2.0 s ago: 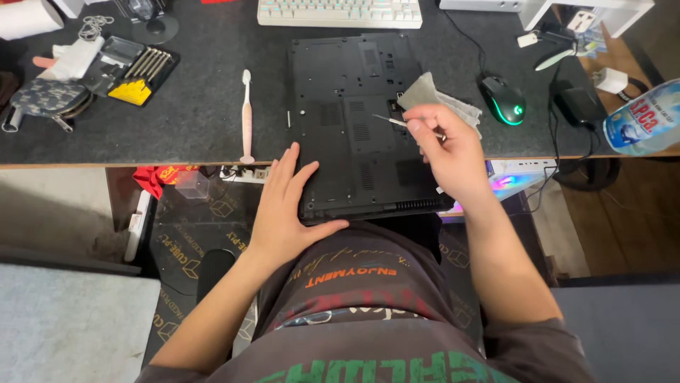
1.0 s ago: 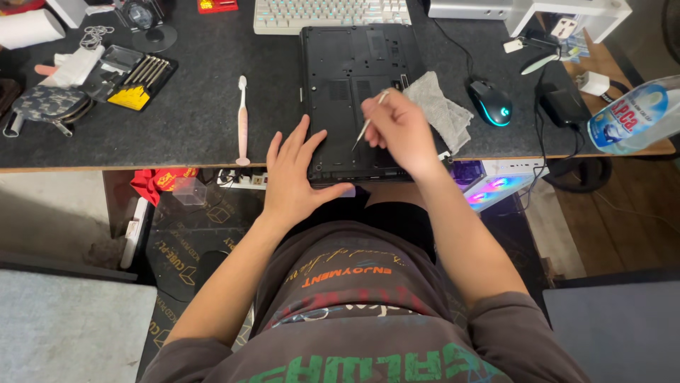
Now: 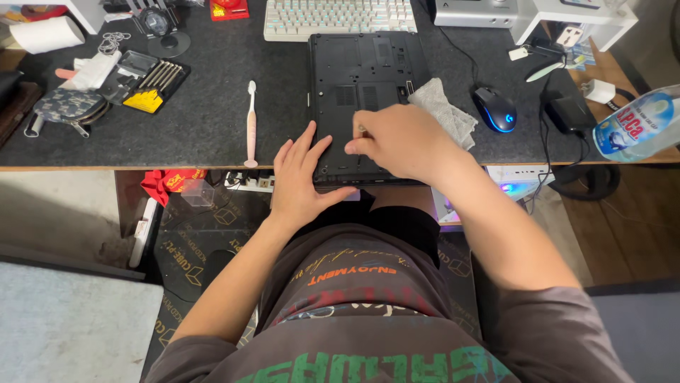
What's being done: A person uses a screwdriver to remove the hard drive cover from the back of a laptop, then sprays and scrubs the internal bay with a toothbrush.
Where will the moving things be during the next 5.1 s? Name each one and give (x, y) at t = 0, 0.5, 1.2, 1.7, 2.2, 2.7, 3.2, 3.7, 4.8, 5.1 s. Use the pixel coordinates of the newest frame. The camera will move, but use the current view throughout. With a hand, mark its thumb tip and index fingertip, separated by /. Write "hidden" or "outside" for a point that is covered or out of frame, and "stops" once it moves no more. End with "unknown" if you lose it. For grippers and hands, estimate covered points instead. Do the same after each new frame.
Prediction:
small metal screwdriver: (361, 131) (360, 142) (360, 155) (360, 156) (341, 145) hidden hidden hidden hidden (362, 97)
left hand: (358, 196)/(332, 143) (359, 197)/(334, 143) (356, 196)/(331, 142) (356, 197)/(331, 142) (357, 197)/(332, 142) (358, 198)/(331, 142) (355, 197)/(326, 143) (355, 198)/(327, 162) (348, 196)/(322, 144) (354, 348)/(321, 316)
right hand: (353, 144)/(371, 154) (349, 149)/(384, 154) (346, 148)/(374, 146) (349, 148)/(357, 144) (343, 145)/(332, 135) (331, 154)/(321, 149) (319, 155)/(340, 155) (321, 163)/(327, 159) (353, 96)/(333, 85) (372, 84)/(358, 72)

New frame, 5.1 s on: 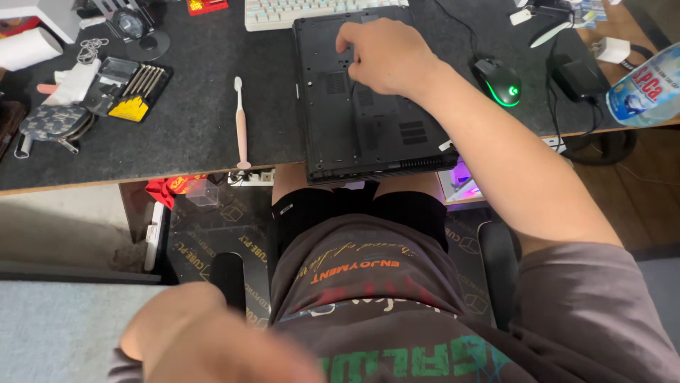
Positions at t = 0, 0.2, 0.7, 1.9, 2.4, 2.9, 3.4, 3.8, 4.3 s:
small metal screwdriver: (353, 83) (349, 86) (352, 93) (348, 93) (348, 90) (348, 68) (348, 83) (360, 135) (357, 139)
left hand: (367, 339)/(333, 307) (537, 318)/(476, 289) (453, 353)/(477, 329) (329, 148)/(336, 156) (329, 147)/(336, 160) (330, 147)/(337, 161) (333, 146)/(340, 162) (338, 156)/(339, 143) (335, 163)/(333, 143)
right hand: (362, 68)/(346, 56) (354, 73)/(342, 60) (359, 78)/(343, 73) (342, 78)/(368, 84) (352, 84)/(365, 86) (344, 82)/(336, 71) (343, 73)/(343, 70) (363, 125)/(354, 117) (362, 132)/(352, 124)

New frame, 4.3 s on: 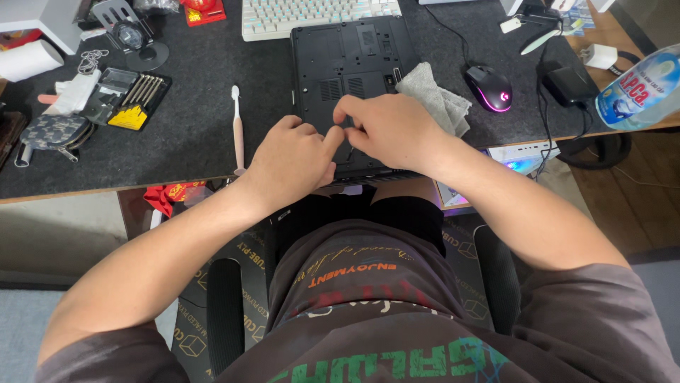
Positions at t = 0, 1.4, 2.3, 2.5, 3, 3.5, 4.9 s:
small metal screwdriver: (351, 145) (488, 55) hidden hidden (450, 101) stops
hard drive cover: (321, 104) (291, 75) (272, 97) (280, 119) (340, 222) (341, 267) (328, 215)
gray cloth: (436, 96) (436, 96) (423, 96) (426, 84) (327, 164) (345, 218) (377, 178)
left hand: (329, 169)/(327, 149) (257, 76)/(250, 99) (222, 120)/(224, 120) (225, 119)/(231, 124) (298, 153)/(305, 164) (313, 192)/(316, 215) (287, 190)/(296, 213)
right hand: (354, 138)/(345, 131) (497, 63)/(493, 58) (432, 102)/(440, 91) (444, 82)/(446, 78) (329, 154)/(336, 143) (342, 211)/(345, 200) (393, 184)/(401, 162)

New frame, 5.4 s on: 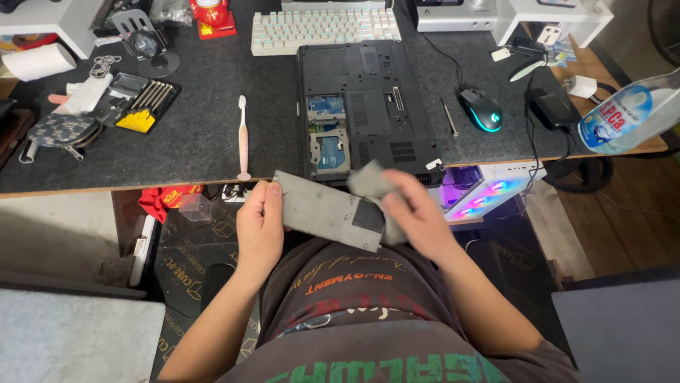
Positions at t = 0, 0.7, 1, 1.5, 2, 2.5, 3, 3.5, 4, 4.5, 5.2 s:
hard drive cover: (327, 212) (353, 256) (336, 208) (345, 215) (336, 199) (352, 223) (330, 190) (210, 130) (187, 132) stops
gray cloth: (376, 191) (370, 209) (410, 184) (374, 211) (365, 220) (383, 200) (358, 230) (516, 130) (540, 85) (518, 108) (518, 108)
black RGB computer mouse: (480, 110) (480, 110) (480, 110) (480, 110) (480, 110) (480, 110) (480, 110) (480, 110) (480, 110) (462, 102) (464, 104)
left hand: (274, 194)/(284, 215) (338, 253)/(339, 264) (320, 223)/(333, 229) (350, 224)/(356, 219) (337, 210)/(344, 205) (351, 231)/(359, 222) (327, 203)/(332, 192) (214, 141)/(219, 142) (181, 135)/(155, 133) (196, 159)/(181, 156) (210, 166)/(191, 161)
right hand: (394, 200)/(388, 181) (387, 205)/(380, 212) (455, 182)/(436, 166) (375, 207)/(378, 185) (373, 202)/(364, 201) (383, 180)/(374, 182) (354, 219)/(351, 210) (542, 113)/(535, 118) (528, 89)/(552, 56) (450, 107)/(467, 81) (452, 108)/(469, 89)

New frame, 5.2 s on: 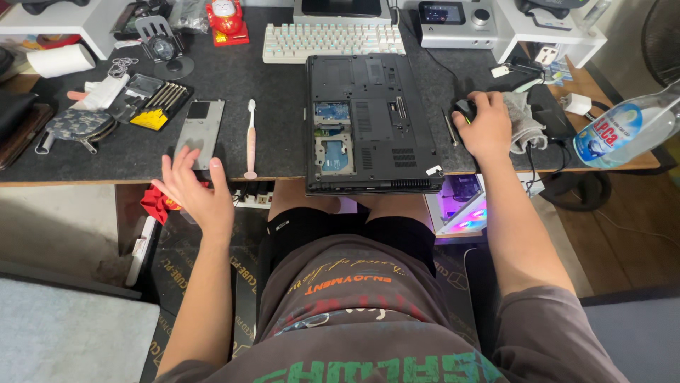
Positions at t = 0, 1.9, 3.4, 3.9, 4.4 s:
spray bottle with blue label: (622, 129) hidden (441, 196) (444, 183) (449, 191)
left hand: (219, 164)/(202, 159) (327, 217)/(312, 181) (313, 238)/(313, 229) (314, 242)/(315, 234) (314, 244)/(315, 235)

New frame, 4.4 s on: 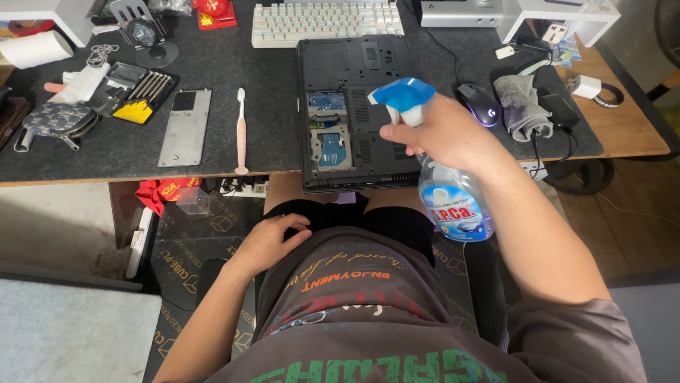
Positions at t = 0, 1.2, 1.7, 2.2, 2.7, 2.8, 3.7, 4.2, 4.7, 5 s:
spray bottle with blue label: (448, 189) hidden hidden (640, 124) (638, 95) stops
pink toothbrush: (240, 131) (240, 131) (240, 131) (240, 131) (240, 131) (240, 131) (240, 139) (245, 143) (243, 139) (262, 137)
left hand: (309, 239)/(311, 229) (311, 241)/(312, 231) (311, 239)/(313, 229) (312, 239)/(313, 231) (297, 220)/(298, 215) (276, 201)/(275, 196) (270, 180)/(263, 178) (268, 186)/(271, 180) (257, 188)/(266, 180) (255, 191)/(267, 192)

